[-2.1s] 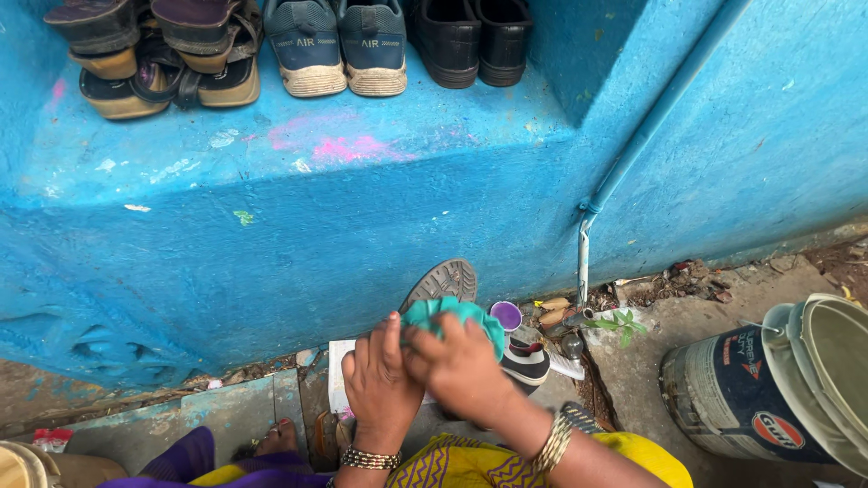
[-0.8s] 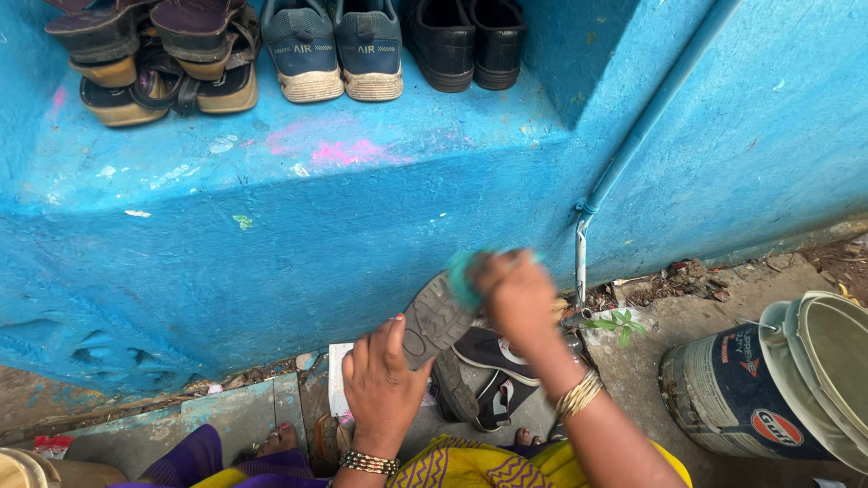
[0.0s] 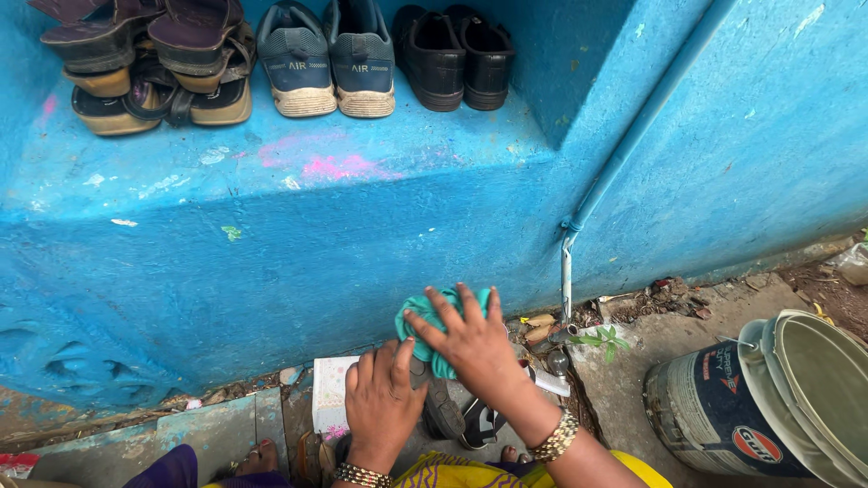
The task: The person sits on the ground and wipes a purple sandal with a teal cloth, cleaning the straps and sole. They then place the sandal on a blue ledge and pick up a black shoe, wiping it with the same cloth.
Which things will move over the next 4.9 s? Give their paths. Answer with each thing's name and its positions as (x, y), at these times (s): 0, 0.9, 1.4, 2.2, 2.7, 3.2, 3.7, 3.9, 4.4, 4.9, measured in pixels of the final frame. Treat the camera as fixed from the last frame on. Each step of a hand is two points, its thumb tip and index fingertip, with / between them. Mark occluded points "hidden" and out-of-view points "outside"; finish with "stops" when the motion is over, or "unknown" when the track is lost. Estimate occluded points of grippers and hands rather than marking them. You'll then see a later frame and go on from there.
black strap shoe: (420, 361) (415, 357) (403, 365) (418, 333) (417, 337) (415, 338) (407, 354) (430, 324) stops
teal cloth: (442, 325) (434, 331) (434, 330) (451, 341) (453, 343) (453, 343) (459, 321) (430, 356) (431, 358) (424, 369)
left hand: (424, 384)/(407, 337) (420, 392)/(404, 332) (411, 393)/(381, 340) (414, 378)/(375, 335) (414, 381)/(383, 339) (411, 383)/(384, 340) (415, 384)/(380, 340) (406, 382)/(382, 346) (402, 382)/(380, 337) (408, 384)/(378, 340)
right hand: (444, 343)/(405, 309) (442, 356)/(411, 331) (446, 347)/(409, 324) (431, 368)/(401, 345) (435, 366)/(410, 335) (433, 364)/(407, 329) (440, 340)/(423, 308) (416, 371)/(390, 340) (421, 377)/(394, 336) (422, 387)/(398, 341)

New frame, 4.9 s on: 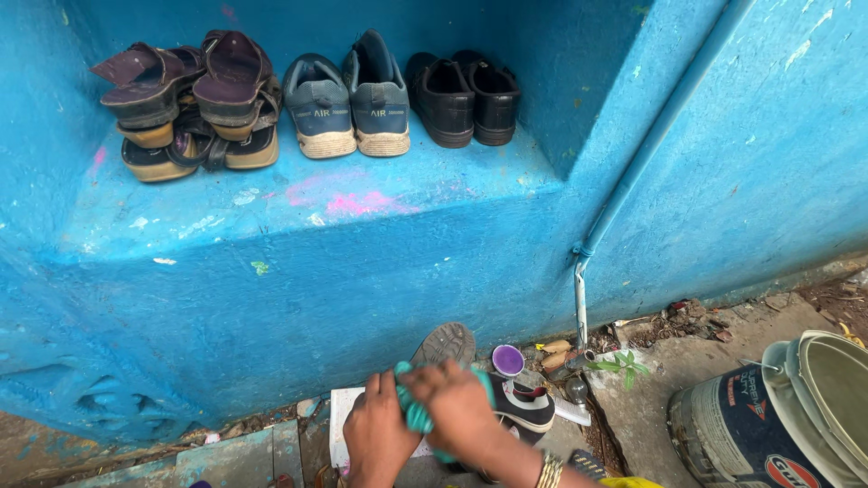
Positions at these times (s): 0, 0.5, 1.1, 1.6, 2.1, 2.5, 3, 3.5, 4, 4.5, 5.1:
black strap shoe: (437, 355) (437, 353) (416, 338) (369, 326) (372, 339) (399, 355) (403, 352) (397, 348) (429, 379) (430, 384) (431, 361)
teal cloth: (437, 399) (440, 392) (475, 323) (417, 386) (459, 355) (440, 386) (440, 379) (420, 406) (491, 321) (494, 339) (502, 330)
left hand: (421, 414)/(391, 371) (422, 413)/(392, 369) (396, 366)/(403, 347) (345, 373)/(399, 368) (342, 375)/(383, 356) (364, 377)/(378, 347) (384, 393)/(397, 379) (376, 388)/(394, 375) (410, 410)/(422, 382) (419, 398)/(420, 374) (395, 401)/(400, 344)
right hand: (435, 417)/(410, 371) (437, 415)/(406, 386) (483, 340)/(474, 299) (408, 437)/(385, 416) (459, 373)/(442, 341) (440, 399)/(420, 358) (427, 402)/(406, 387) (422, 447)/(393, 426) (471, 346)/(461, 320) (489, 352)/(479, 319) (497, 353)/(480, 317)

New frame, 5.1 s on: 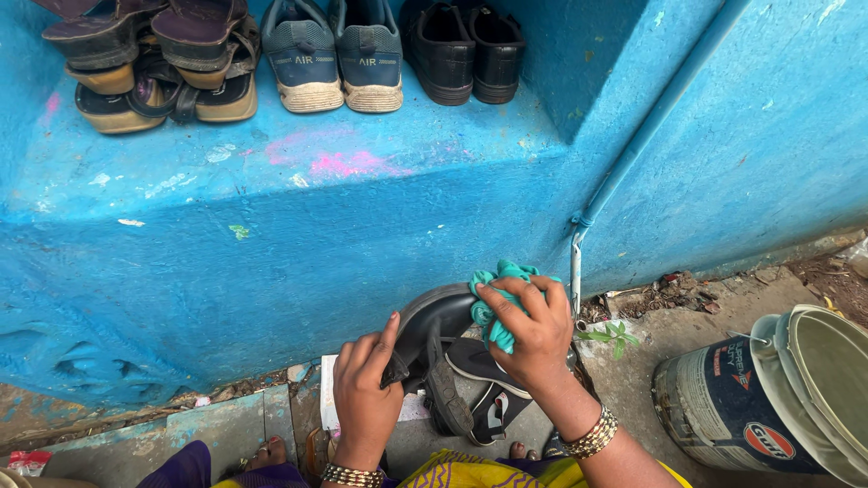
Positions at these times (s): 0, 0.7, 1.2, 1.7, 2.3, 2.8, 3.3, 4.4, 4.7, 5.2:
black strap shoe: (427, 329) (427, 335) (405, 340) (384, 321) (408, 366) (362, 344) (418, 375) (394, 347) (363, 349) (347, 336)
teal cloth: (503, 300) (477, 293) (456, 311) (418, 374) (452, 315) (470, 331) (468, 291) (426, 369) (427, 346) (399, 378)
left hand: (389, 369)/(395, 312) (390, 363)/(387, 336) (391, 360)/(356, 327) (384, 351)/(388, 332) (407, 367)/(430, 367) (370, 347)/(404, 325) (418, 375)/(447, 363) (389, 354)/(414, 340) (359, 351)/(380, 324) (351, 334)/(378, 310)
right hand: (496, 323)/(481, 286) (477, 327)/(457, 287) (460, 333)/(440, 308) (441, 409)/(398, 383) (461, 328)/(445, 289) (473, 357)/(436, 328) (459, 327)/(444, 293) (440, 410)/(397, 370) (433, 385)/(397, 355) (417, 408)/(385, 378)

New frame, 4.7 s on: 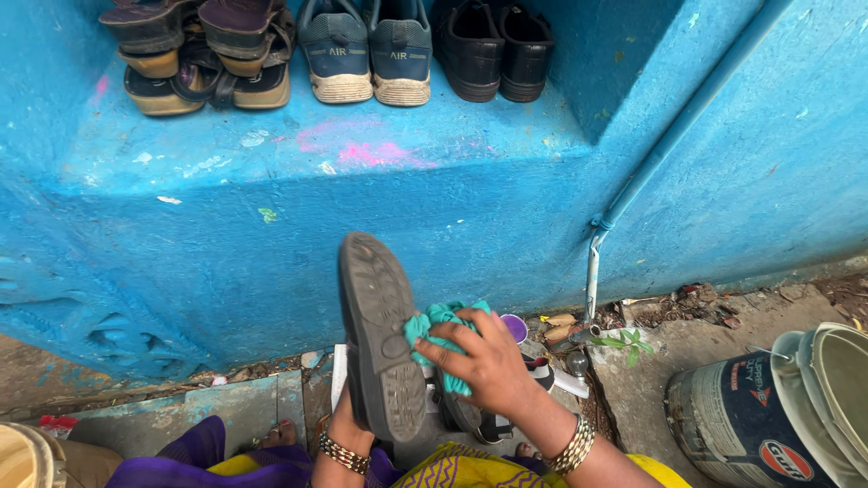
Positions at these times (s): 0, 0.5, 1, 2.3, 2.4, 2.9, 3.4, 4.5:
black strap shoe: (381, 338) (366, 324) (386, 331) (412, 311) (408, 309) (422, 293) (475, 211) (418, 107)
teal cloth: (446, 339) (417, 368) (496, 323) (505, 407) (505, 396) (504, 396) (492, 353) (484, 342)
left hand: (377, 339)/(399, 315) (371, 322)/(398, 301) (379, 319)/(400, 290) (401, 338)/(407, 315) (398, 334)/(400, 306) (419, 325)/(392, 280) (482, 272)/(429, 200) (399, 131)/(355, 67)
right hand: (448, 379)/(417, 346) (432, 399)/(404, 367) (503, 314)/(496, 294) (455, 390)/(448, 355) (454, 379)/(450, 342) (456, 380)/(453, 307) (472, 313)/(477, 251) (463, 308)/(467, 251)

